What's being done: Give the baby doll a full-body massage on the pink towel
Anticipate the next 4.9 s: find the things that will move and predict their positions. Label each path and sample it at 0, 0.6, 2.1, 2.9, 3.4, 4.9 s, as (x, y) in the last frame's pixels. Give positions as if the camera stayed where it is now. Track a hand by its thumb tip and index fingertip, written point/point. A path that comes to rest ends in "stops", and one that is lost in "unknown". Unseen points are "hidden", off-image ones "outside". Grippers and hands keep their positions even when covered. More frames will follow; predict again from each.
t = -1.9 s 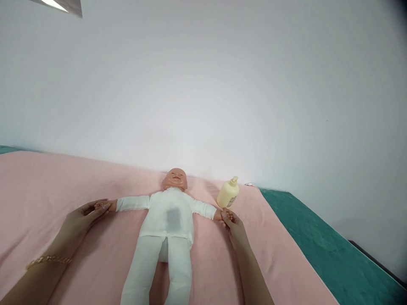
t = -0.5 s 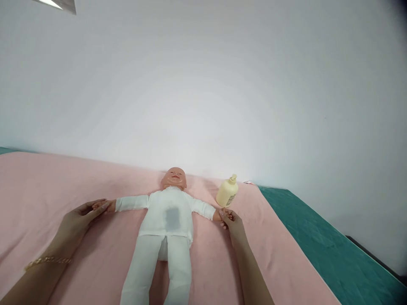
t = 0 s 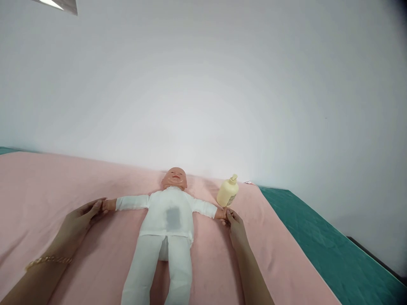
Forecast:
baby doll in white outfit: (168, 222) (168, 222) (168, 221) (167, 222) hidden (167, 236)
left hand: (106, 201)/(107, 200) (111, 203)/(109, 202) (101, 197)/(102, 200) (76, 219)/(73, 210) outside (132, 304)/(126, 272)
right hand: (225, 209)/(223, 209) (220, 211)/(222, 210) (227, 207)/(226, 204) (234, 211)/(230, 213) unknown

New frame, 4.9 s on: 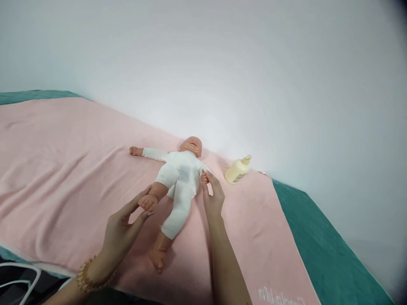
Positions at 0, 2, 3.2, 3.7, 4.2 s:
left hand: (149, 207)/(147, 192) (137, 231)/(135, 209) (147, 218)/(142, 197) (123, 252)/(126, 232) (127, 241)/(128, 221)
right hand: (206, 183)/(206, 172) (228, 179)/(231, 177) (222, 178)/(226, 175) (232, 184)/(230, 187) (231, 176)/(233, 177)

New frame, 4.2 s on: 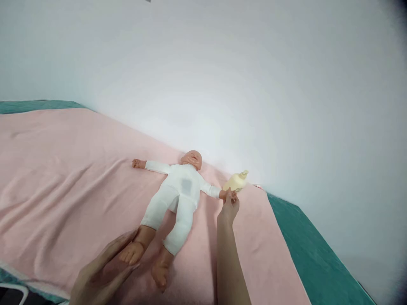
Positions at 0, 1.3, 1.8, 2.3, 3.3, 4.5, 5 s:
left hand: (130, 257)/(131, 236) (144, 225)/(140, 205) unknown
right hand: (230, 190)/(231, 191) (221, 188)/(224, 184) (229, 197)/(225, 196) (228, 191)/(229, 189) (191, 194)/(185, 186) (227, 197)/(225, 195) (200, 191)/(200, 182)

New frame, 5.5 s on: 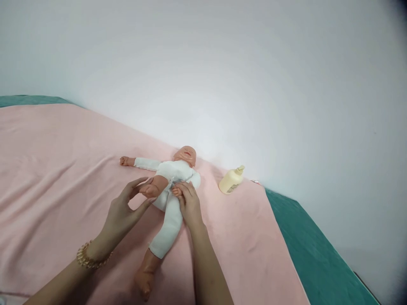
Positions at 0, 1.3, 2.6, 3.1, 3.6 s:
left hand: (153, 196)/(147, 179) (108, 260)/(113, 237) (123, 229)/(121, 211) unknown
right hand: (180, 193)/(173, 185) (224, 191)/(224, 189) (209, 185)/(213, 180) (221, 186)/(222, 184) (212, 187)/(215, 181)

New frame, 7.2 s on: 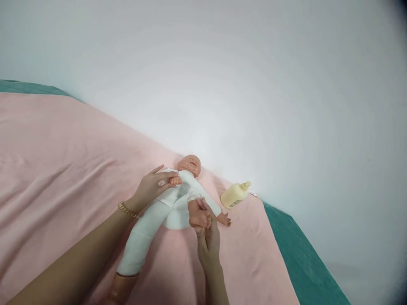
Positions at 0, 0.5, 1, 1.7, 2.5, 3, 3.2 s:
right hand: (199, 224)/(203, 201) (166, 295)/(165, 278) outside/(162, 294) (196, 232)/(203, 210) outside/(159, 296) (170, 299)/(176, 281) (183, 275)/(187, 253)

